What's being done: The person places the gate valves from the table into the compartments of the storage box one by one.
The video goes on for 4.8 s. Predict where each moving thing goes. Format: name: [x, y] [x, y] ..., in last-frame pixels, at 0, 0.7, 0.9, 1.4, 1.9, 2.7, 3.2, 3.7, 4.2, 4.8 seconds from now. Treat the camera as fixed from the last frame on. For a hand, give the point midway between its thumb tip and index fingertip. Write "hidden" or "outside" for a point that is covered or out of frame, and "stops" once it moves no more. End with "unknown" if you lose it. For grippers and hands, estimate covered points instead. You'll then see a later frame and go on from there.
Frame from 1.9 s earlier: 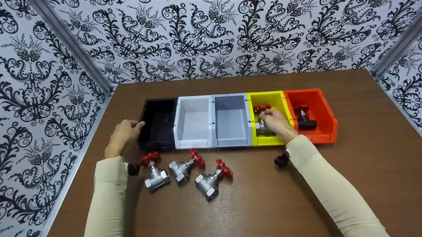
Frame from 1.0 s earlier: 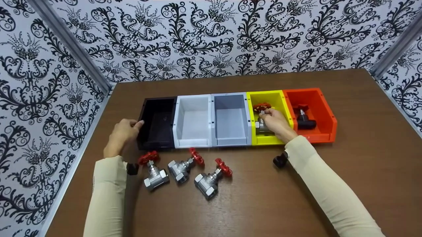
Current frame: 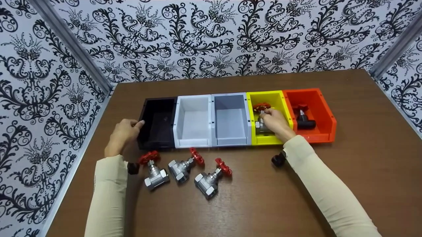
right hand: [263, 115] [264, 114] [263, 114] [262, 114] [258, 117] [246, 133] [238, 159] [230, 183] [224, 186] [223, 175]

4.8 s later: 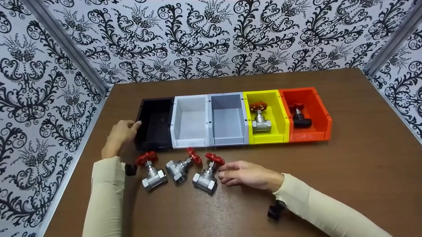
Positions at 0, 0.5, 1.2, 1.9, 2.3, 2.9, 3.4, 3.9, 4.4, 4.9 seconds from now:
silver gate valve with red handwheel: [208, 174] [207, 174] [206, 172] [205, 170] [207, 169] [212, 166] [212, 166] [212, 167] [211, 166] [217, 155]
right hand: [221, 174] [212, 175] [208, 170] [205, 171] [206, 172] [209, 167] [211, 166] [211, 167] [210, 166] [217, 155]

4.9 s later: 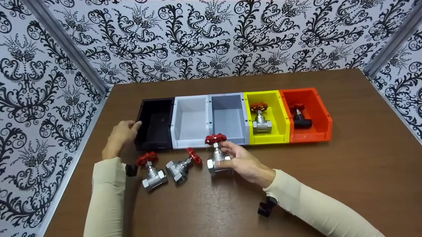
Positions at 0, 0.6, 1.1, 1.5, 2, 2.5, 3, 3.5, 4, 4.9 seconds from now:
silver gate valve with red handwheel: [218, 155] [225, 140] [226, 133] [225, 129] [224, 124] [225, 121] stops
right hand: [218, 155] [224, 141] [226, 133] [225, 130] [224, 125] [225, 121] [225, 118] [224, 120] [224, 120] [227, 118]

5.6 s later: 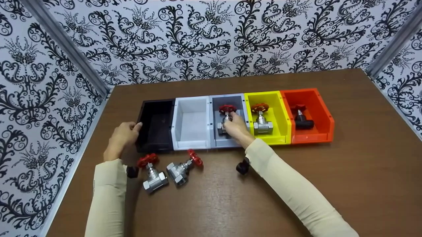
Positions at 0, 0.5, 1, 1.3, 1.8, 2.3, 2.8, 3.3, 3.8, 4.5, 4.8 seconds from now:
right hand: [230, 118] [230, 117] [230, 117] [231, 117] [230, 117] [229, 119] [227, 120] [226, 123] [228, 126] [270, 113] [292, 106]

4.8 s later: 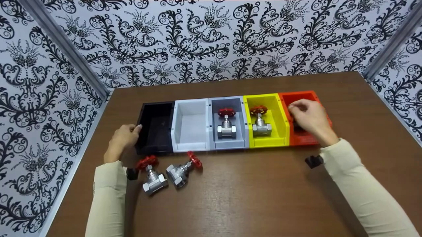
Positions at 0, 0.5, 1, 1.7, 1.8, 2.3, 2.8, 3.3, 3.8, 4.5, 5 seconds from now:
left hand: [139, 133] [139, 133] [139, 133] [140, 132] [140, 132] [140, 132] [138, 135] [134, 137] [154, 145] [176, 150] [185, 156]
right hand: [290, 108] [323, 103] [321, 108] [320, 114] stops

